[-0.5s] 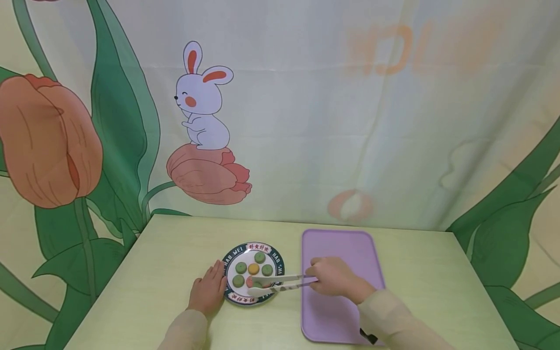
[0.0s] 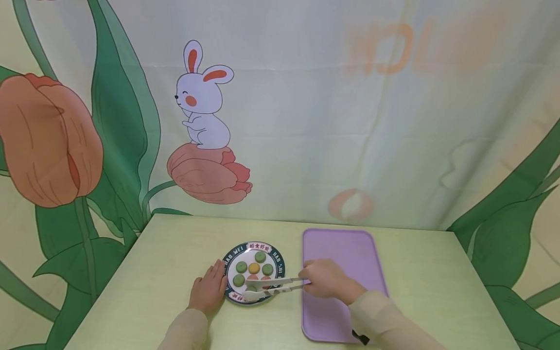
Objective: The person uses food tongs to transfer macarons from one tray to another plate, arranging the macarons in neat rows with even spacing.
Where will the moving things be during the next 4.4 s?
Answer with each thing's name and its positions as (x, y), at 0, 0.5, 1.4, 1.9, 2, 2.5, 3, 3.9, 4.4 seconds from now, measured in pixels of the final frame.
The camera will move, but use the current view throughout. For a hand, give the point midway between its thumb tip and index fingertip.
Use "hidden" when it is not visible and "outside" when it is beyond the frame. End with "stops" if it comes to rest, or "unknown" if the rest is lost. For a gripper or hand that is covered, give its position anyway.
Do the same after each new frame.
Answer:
white food tongs: (280, 285) (277, 285) (279, 283) (290, 279) (292, 278) (302, 279) (309, 278) (326, 278) (341, 282)
right hand: (298, 272) (296, 273) (297, 271) (306, 267) (309, 267) (316, 270) (322, 270) (339, 274) (350, 279)

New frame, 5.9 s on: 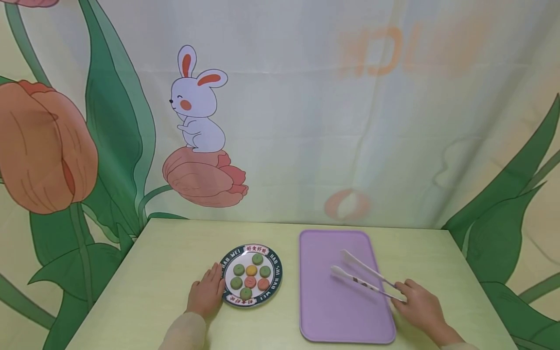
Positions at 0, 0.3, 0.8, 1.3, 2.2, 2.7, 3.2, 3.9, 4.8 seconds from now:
white food tongs: (369, 277) (375, 277) (382, 277) (390, 277) (398, 277) (403, 276) stops
right hand: (374, 280) (378, 281) (385, 282) (390, 283) (397, 285) stops

